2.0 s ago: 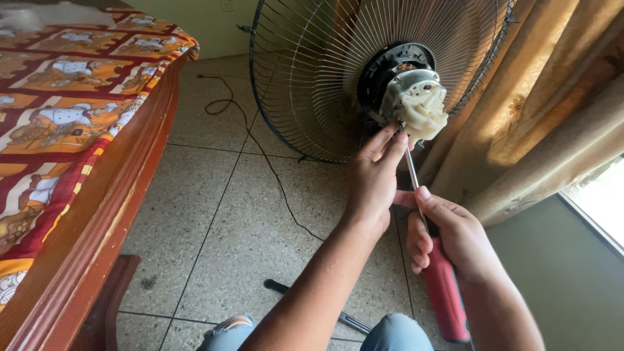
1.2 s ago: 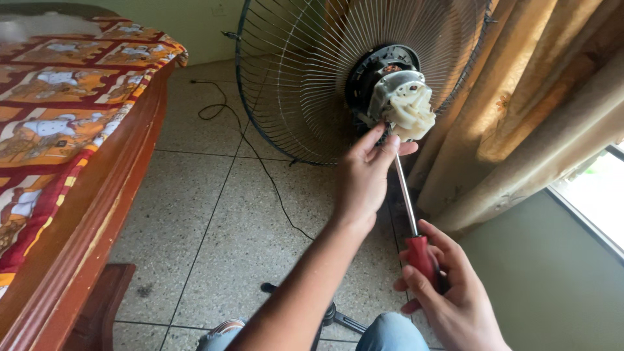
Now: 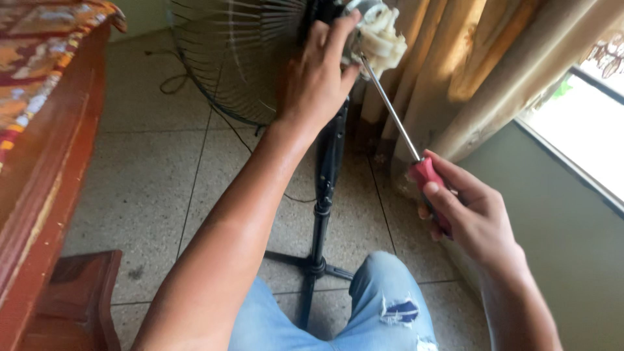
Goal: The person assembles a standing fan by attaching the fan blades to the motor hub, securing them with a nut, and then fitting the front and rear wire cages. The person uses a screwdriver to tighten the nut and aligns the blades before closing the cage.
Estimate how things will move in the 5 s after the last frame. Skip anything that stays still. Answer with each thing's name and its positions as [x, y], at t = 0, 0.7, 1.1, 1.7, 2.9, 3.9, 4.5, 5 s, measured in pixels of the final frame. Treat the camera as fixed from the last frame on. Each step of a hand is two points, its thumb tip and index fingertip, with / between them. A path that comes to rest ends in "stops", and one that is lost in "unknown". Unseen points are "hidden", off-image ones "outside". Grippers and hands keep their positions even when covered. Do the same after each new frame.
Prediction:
red-handled screwdriver: [419, 164] [457, 139] [463, 122] [463, 124] [442, 106] [451, 129] [462, 80] [448, 28]
left hand: [360, 62]/[353, 18] [362, 58]/[353, 25] [358, 58]/[347, 26] [358, 58]/[346, 22] [357, 57]/[345, 24] [357, 60]/[339, 25] [344, 70]/[336, 24] [339, 64]/[329, 17]
right hand: [432, 187]/[429, 158] [463, 169]/[471, 130] [475, 140]/[481, 118] [458, 152]/[493, 117] [462, 124]/[472, 130] [470, 163]/[472, 154] [446, 72]/[448, 77] [424, 25]/[438, 26]

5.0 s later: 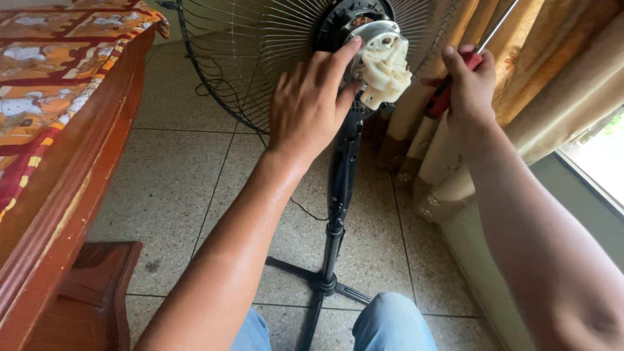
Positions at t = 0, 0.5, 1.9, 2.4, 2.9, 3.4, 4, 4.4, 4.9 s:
red-handled screwdriver: [474, 57] [485, 50] [436, 113] [443, 88] [441, 72] [417, 68] [427, 68] [424, 64] [431, 66]
left hand: [356, 86]/[348, 41] [352, 86]/[345, 39] [351, 97]/[337, 46] [363, 79]/[361, 39] [350, 66]/[348, 38] [335, 74]/[333, 47] [334, 78]/[330, 53] [336, 78]/[334, 53] [343, 79]/[340, 51]
right hand: [449, 52]/[463, 54] [460, 43]/[473, 44] [416, 108]/[421, 109] [425, 80]/[428, 78] [415, 72]/[426, 66] [386, 71]/[399, 55] [398, 69]/[405, 55] [389, 67]/[404, 57] [399, 67]/[410, 55]

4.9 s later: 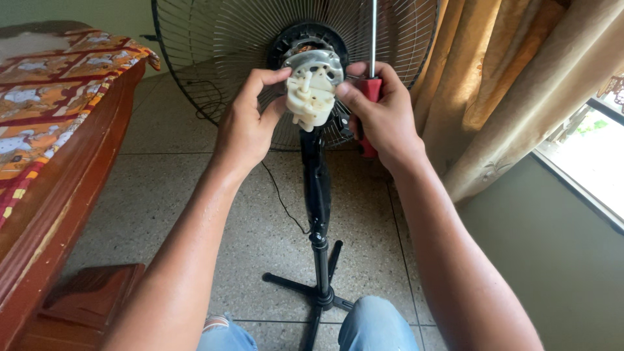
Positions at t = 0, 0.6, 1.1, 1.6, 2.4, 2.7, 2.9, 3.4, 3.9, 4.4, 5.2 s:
red-handled screwdriver: [371, 82] [375, 74] [377, 74] [372, 82] [394, 94] [378, 124] [375, 122] [381, 101] [376, 107] [383, 110] [376, 114]
left hand: [291, 100]/[285, 75] [290, 105]/[289, 84] [296, 106]/[295, 71] [336, 136]/[301, 82] [333, 139]/[297, 75] [298, 116]/[261, 78] [291, 129]/[265, 104] [330, 120]/[284, 65] [324, 124]/[289, 69] [326, 122]/[288, 73] [331, 123]/[293, 71]
right hand: [340, 86]/[352, 73] [342, 81]/[360, 71] [347, 82]/[363, 73] [343, 89]/[348, 69] [373, 94]/[377, 80] [351, 128]/[362, 113] [347, 126]/[363, 111] [341, 110]/[368, 83] [339, 116]/[362, 90] [352, 119]/[368, 96] [336, 123]/[362, 98]

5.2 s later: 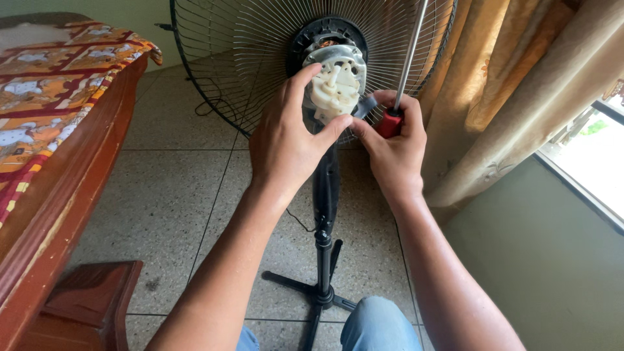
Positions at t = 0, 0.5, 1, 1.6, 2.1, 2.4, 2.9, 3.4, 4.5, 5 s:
red-handled screwdriver: [395, 112] [394, 121] [377, 132] [379, 136] [392, 137] [403, 133] [398, 116] [380, 100] [385, 135] [435, 90]
left hand: [349, 120]/[313, 65] [352, 119]/[315, 65] [347, 116]/[313, 63] [339, 117]/[309, 58] [373, 115]/[320, 65] [374, 132]/[316, 62] [322, 105]/[308, 76] [323, 102]/[303, 69] [292, 162]/[287, 137] [287, 150]/[279, 133]
right hand: [353, 121]/[381, 96] [389, 108]/[376, 124] [368, 123]/[358, 131] [366, 129]/[362, 124] [377, 123]/[374, 120] [381, 122]/[385, 117] [358, 112]/[388, 88] [335, 103]/[369, 79] [394, 103]/[389, 97] [427, 95]/[410, 94]

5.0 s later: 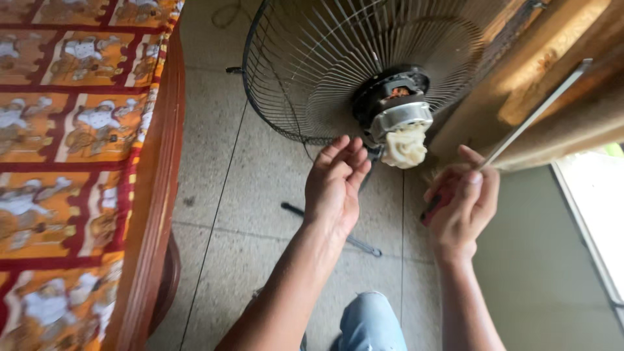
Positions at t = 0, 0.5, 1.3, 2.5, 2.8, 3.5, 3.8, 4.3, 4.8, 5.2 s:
red-handled screwdriver: [483, 166] [505, 270] outside outside [85, 77] [94, 104] [87, 92] [68, 106] stops
left hand: [351, 159]/[344, 139] [354, 182]/[377, 180] outside [16, 77]/[55, 85] [80, 97]/[95, 98] [75, 135]/[87, 137] [61, 87]/[80, 95] [69, 30]/[90, 43] [117, 63]/[141, 75] [171, 69]/[190, 86]
right hand: [476, 174]/[463, 154] [482, 275]/[453, 265] outside outside/[43, 101] [80, 99]/[111, 106] [90, 128]/[116, 114] [89, 78]/[115, 78] [123, 26]/[141, 30] [156, 63]/[174, 69] [188, 13]/[211, 20]

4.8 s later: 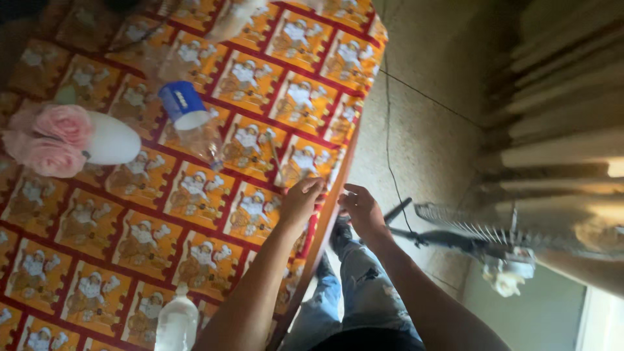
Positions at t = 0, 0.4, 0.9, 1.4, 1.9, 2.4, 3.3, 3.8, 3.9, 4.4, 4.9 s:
black standing fan: [495, 253] [495, 253] [495, 253] [510, 263] [533, 272] [563, 283] [488, 252] [475, 198] [469, 197] [470, 177] [499, 176]
left hand: [319, 184]/[323, 181] [351, 204]/[351, 202] [388, 210]/[387, 206] [453, 233]/[448, 230] [455, 246]/[450, 244] [479, 260]/[471, 257] [503, 261]/[493, 252] [515, 238]/[497, 216] [510, 231]/[491, 214] [507, 214]/[483, 195] [492, 215]/[475, 197]
right hand: [344, 199]/[346, 188] [392, 228]/[395, 212] [620, 288]/outside outside outside outside [452, 259]/[448, 258] [454, 221]/[451, 219] [454, 215]/[451, 214] [466, 186]/[460, 179] [452, 243]/[448, 237]

